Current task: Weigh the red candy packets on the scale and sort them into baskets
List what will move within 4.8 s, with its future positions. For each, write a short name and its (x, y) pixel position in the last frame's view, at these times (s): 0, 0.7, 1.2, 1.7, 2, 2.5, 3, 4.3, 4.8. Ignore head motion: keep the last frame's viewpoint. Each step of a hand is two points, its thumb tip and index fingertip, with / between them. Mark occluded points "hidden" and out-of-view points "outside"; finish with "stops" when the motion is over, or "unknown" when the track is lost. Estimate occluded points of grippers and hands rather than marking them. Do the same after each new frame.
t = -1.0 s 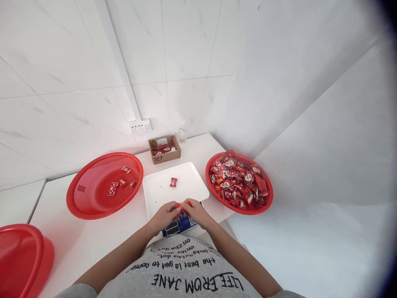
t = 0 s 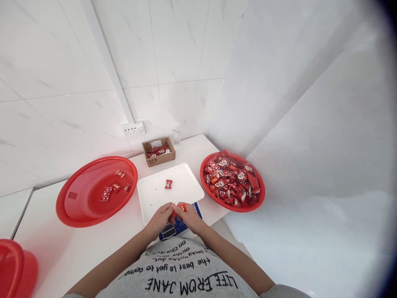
small orange-red candy packet: (178, 209) (176, 218) (166, 198) stops
small orange-red candy packet: hidden hidden hidden hidden hidden (221, 183) (178, 209) (176, 196) (176, 196)
left hand: (177, 205)/(174, 215) (180, 205)/(177, 220) (170, 194)/(164, 205) (166, 202)/(162, 206) (162, 199)/(161, 199) (169, 202)/(170, 203) (176, 206)/(176, 206) (167, 212)/(170, 208) (168, 214)/(171, 210)
right hand: (173, 205)/(176, 215) (179, 199)/(180, 219) (213, 183)/(208, 189) (212, 188)/(212, 188) (214, 188)/(214, 188) (219, 183)/(219, 183) (182, 206)/(182, 209) (213, 189)/(214, 185) (218, 183)/(216, 184)

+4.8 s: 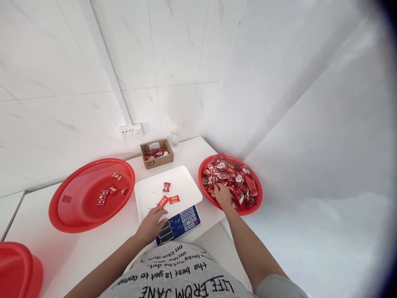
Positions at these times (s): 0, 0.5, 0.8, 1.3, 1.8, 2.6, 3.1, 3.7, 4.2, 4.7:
small orange-red candy packet: (163, 201) (163, 201) (163, 201) (163, 201) (163, 201) (164, 199) (163, 198) (157, 212) (159, 210) (159, 218)
dark red packet with round logo: hidden hidden (223, 186) (192, 197) (175, 220) (180, 186) stops
left hand: (166, 218)/(169, 214) (165, 220)/(169, 215) (165, 219)/(169, 214) (175, 215)/(176, 214) (176, 211)/(180, 220) (165, 208)/(167, 203) (164, 202)/(163, 197) (158, 212)/(156, 207) (159, 216)/(157, 206) (163, 221)/(162, 212)
right hand: (216, 185)/(214, 187) (220, 184)/(217, 185) (222, 184)/(219, 183) (197, 194)/(197, 189) (176, 211)/(180, 222) (183, 194)/(184, 203) (208, 191)/(206, 191) (223, 191)/(222, 187) (223, 195)/(221, 190) (210, 184)/(213, 178)

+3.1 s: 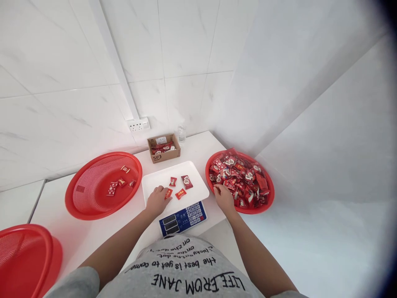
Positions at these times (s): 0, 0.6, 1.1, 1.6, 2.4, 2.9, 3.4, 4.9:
small orange-red candy packet: (169, 193) (164, 206) (165, 205) (165, 212) (166, 217) (167, 221) (161, 210) hidden
dark red packet with round logo: hidden hidden hidden (216, 178) (182, 209) (179, 210) (172, 198) (169, 193)
left hand: (170, 196)/(170, 191) (165, 206)/(162, 201) (165, 210)/(163, 200) (169, 215)/(168, 206) (182, 209)/(179, 212) (177, 206)/(174, 212) (169, 194)/(167, 199) (172, 196)/(168, 196)
right hand: (215, 188)/(212, 187) (231, 188)/(230, 184) (231, 192)/(229, 187) (217, 180)/(221, 175) (181, 216)/(177, 204) (177, 214)/(179, 216) (176, 205)/(176, 206) (182, 194)/(182, 190)

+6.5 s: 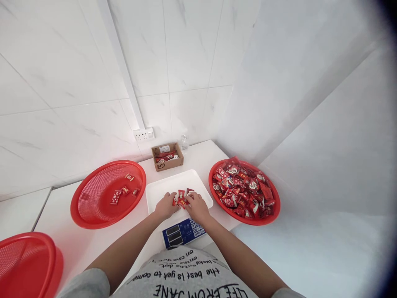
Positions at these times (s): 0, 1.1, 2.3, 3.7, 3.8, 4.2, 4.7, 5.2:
small orange-red candy packet: (182, 203) (197, 212) hidden hidden hidden hidden hidden hidden
dark red packet with round logo: (190, 193) (191, 194) (190, 196) (185, 202) stops
red plastic mesh basket: (109, 194) (109, 194) (109, 194) hidden hidden (11, 279) (27, 261) (27, 261)
red plastic mesh basket: (19, 269) (19, 269) (19, 269) hidden hidden (102, 197) (107, 193) (104, 193)
left hand: (179, 207)/(176, 194) (191, 215)/(190, 198) (193, 199)/(191, 189) unknown
right hand: (185, 204)/(184, 198) (202, 206)/(195, 207) (224, 193)/(220, 191) stops

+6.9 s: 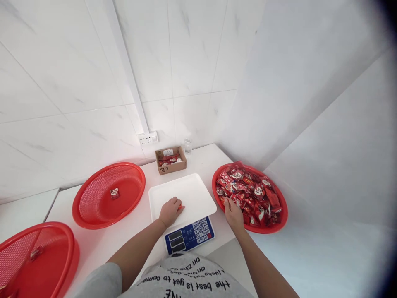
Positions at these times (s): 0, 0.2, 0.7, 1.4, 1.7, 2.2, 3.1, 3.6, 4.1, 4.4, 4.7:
small orange-red candy packet: (181, 208) (171, 202) (113, 185) stops
red packet with white rectangular label: hidden hidden hidden hidden hidden hidden hidden (195, 209) (173, 211) (179, 206) (181, 203)
small orange-red candy packet: hidden hidden hidden hidden hidden hidden hidden (197, 200) (187, 198) (186, 194) (186, 194)
left hand: (183, 206)/(182, 206) (173, 199)/(172, 203) (140, 196)/(134, 191) (152, 208)/(150, 200) (166, 211)/(165, 201) (163, 213)/(162, 204) (166, 213)/(167, 204) (187, 214)/(186, 208) (174, 215)/(176, 208) (179, 212)/(183, 206) (181, 203)/(183, 199)
right hand: (225, 199)/(222, 197) (226, 199)/(222, 197) (227, 199)/(224, 196) (222, 198)/(221, 192) (220, 196)/(222, 192) (221, 197)/(221, 197) (222, 201)/(220, 200) (198, 201)/(197, 202) (192, 207)/(188, 199) (215, 200)/(213, 193) unknown

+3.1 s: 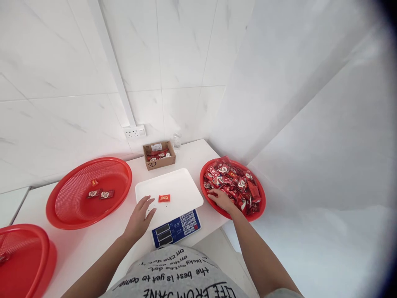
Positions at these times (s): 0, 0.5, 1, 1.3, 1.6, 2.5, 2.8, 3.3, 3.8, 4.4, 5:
small orange-red candy packet: (164, 198) (164, 198) (164, 198) (164, 198) (164, 198) (156, 198) (153, 199) (156, 197) (158, 209) (163, 229) hidden
red packet with white rectangular label: hidden (182, 203) (161, 205) (166, 200) stops
small orange-red candy packet: hidden (184, 194) (175, 192) (174, 189) (174, 189) (173, 182) (159, 193) stops
red packet with white pattern: hidden hidden hidden hidden hidden hidden hidden hidden hidden (203, 197) (179, 218)
left hand: (153, 208)/(154, 200) (174, 208)/(174, 202) (161, 210)/(163, 203) (167, 207)/(171, 200) (169, 197)/(171, 194) (171, 184)/(174, 180) (156, 190)/(158, 191) (160, 202)/(162, 198) (159, 215)/(160, 212) (172, 211)/(173, 216) (179, 219)/(179, 221)
right hand: (209, 194)/(207, 193) (186, 195)/(185, 196) (180, 201)/(176, 193) (202, 193)/(200, 187) unknown

